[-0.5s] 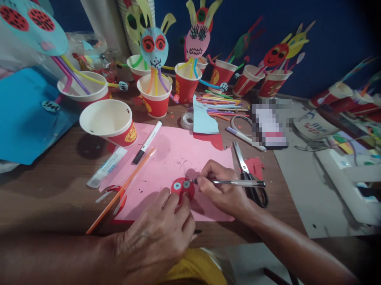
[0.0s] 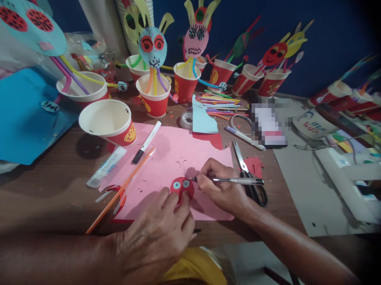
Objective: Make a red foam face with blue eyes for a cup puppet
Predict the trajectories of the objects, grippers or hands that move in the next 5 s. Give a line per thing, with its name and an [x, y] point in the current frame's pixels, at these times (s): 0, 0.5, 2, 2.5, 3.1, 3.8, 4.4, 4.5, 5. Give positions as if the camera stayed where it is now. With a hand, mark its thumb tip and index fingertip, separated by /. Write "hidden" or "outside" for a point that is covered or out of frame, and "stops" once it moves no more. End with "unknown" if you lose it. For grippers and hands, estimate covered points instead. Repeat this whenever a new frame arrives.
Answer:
clear ballpoint pen with black tip: [227, 180] [231, 174] [231, 175] [230, 175] [229, 177] [230, 177] [232, 173] [231, 174] [230, 175]

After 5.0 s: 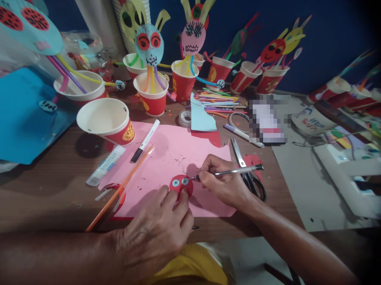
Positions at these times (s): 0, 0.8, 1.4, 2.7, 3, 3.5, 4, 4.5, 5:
clear ballpoint pen with black tip: [227, 172] [228, 172] [227, 171] [221, 205] [218, 206] [227, 176] [222, 176] [221, 182] [226, 181]
red foam face with blue eyes: [181, 187] [181, 187] [181, 186] [181, 193] [181, 194] [186, 179] [188, 165] stops
left hand: [186, 220]/[186, 208] [184, 219]/[185, 208] [185, 219]/[185, 209] [182, 226]/[184, 220] [178, 233]/[182, 222] [185, 210]/[184, 207] [183, 192]/[186, 188] [187, 197]/[191, 188] [187, 198]/[188, 190]
right hand: [202, 173]/[207, 179] [201, 173]/[206, 178] [201, 172]/[206, 177] [196, 197]/[191, 189] [199, 195]/[191, 189] [209, 168]/[202, 162] [205, 166]/[197, 159] [203, 174]/[194, 170] [209, 174]/[199, 170]

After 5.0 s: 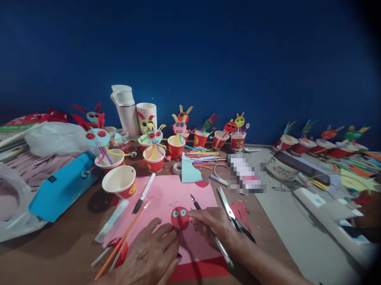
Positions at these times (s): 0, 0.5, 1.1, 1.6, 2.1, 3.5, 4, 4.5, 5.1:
clear ballpoint pen with black tip: [211, 230] [206, 232] [206, 230] [207, 227] [209, 220] [216, 221] [218, 212] [214, 208] [214, 216]
left hand: [180, 254]/[181, 244] [176, 252]/[181, 245] [177, 247]/[181, 245] [175, 242]/[176, 253] [167, 234]/[172, 236] [171, 231]/[173, 226] [167, 236]/[175, 236] [169, 240]/[179, 237] [169, 237]/[177, 235]
right hand: [197, 225]/[189, 220] [194, 226]/[185, 220] [194, 224]/[187, 221] [194, 222]/[188, 217] [199, 214]/[193, 203] [201, 218]/[193, 203] [203, 209]/[198, 203] [196, 210]/[196, 210] [195, 212]/[194, 209]

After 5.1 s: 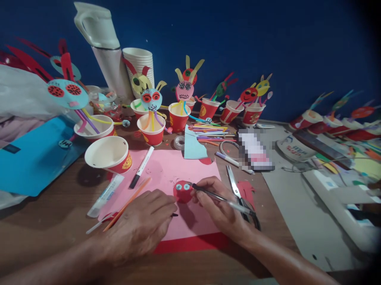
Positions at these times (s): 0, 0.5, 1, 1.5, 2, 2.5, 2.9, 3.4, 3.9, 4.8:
clear ballpoint pen with black tip: [221, 199] [216, 197] [212, 194] [210, 184] [213, 190] stops
black-handled scissors: [239, 199] [239, 199] [239, 199] [239, 199] [239, 199] [239, 199] [239, 199] [242, 206] [247, 204] [251, 184]
left hand: [169, 217]/[178, 214] [159, 193]/[163, 186] [158, 189]/[163, 183] [151, 186]/[164, 179] [159, 189]/[164, 182] [161, 191]/[166, 185] [163, 190]/[167, 187] [209, 158]/[213, 161] [215, 156]/[218, 160] [215, 155]/[217, 160]
right hand: [199, 193]/[198, 188] [214, 183]/[203, 175] [220, 182]/[206, 177] [210, 181]/[200, 178] [220, 172]/[213, 172] [212, 184]/[212, 189] [215, 183]/[219, 185] [244, 210]/[247, 202] [256, 219]/[255, 212] [265, 195]/[248, 182]

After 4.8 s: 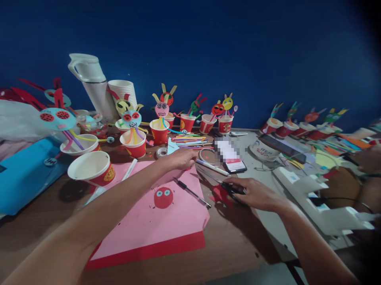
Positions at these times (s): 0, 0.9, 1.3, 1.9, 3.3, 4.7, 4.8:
black-handled scissors: [221, 184] [216, 180] [216, 180] [222, 163] [168, 197] [170, 181] [170, 182]
tiny craft paper scrap: hidden hidden hidden [169, 167] [165, 195] stops
left hand: [192, 162]/[194, 166] [192, 163]/[194, 168] [193, 163]/[194, 166] [168, 166]/[169, 169] [160, 203]/[166, 206] [159, 194]/[163, 192] [162, 194]/[163, 195]
right hand: [235, 193]/[222, 183] [226, 184]/[215, 177] [226, 183]/[216, 179] [220, 178]/[211, 165] [168, 205]/[164, 189] [167, 201]/[168, 181] [168, 203]/[167, 182]

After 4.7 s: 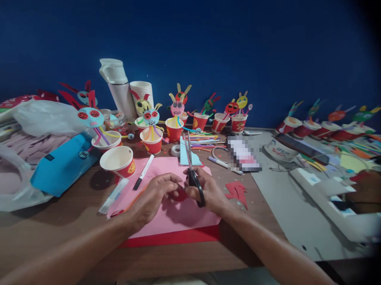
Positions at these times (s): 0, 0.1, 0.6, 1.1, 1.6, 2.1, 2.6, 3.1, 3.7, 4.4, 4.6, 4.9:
black-handled scissors: [192, 173] [192, 174] [195, 172] [182, 189] [178, 187] [180, 187] [181, 187] [182, 186] [183, 187] stops
tiny craft paper scrap: [182, 186] [183, 187] [179, 182] [165, 166] [167, 172] [169, 171] [169, 171] stops
left hand: [179, 186]/[182, 185] [182, 186]/[182, 187] [179, 178]/[177, 182] [164, 164]/[165, 166] [167, 169]/[168, 172] [169, 170]/[170, 172] [170, 169]/[170, 172] [170, 170]/[170, 173] [170, 171]/[171, 173] stops
right hand: [186, 193]/[186, 175] [188, 194]/[185, 175] [187, 186]/[187, 172] [178, 200]/[176, 188] [176, 200]/[174, 188] [178, 199]/[175, 187] [179, 200]/[176, 189] [179, 200]/[177, 189] [181, 199]/[178, 189] stops

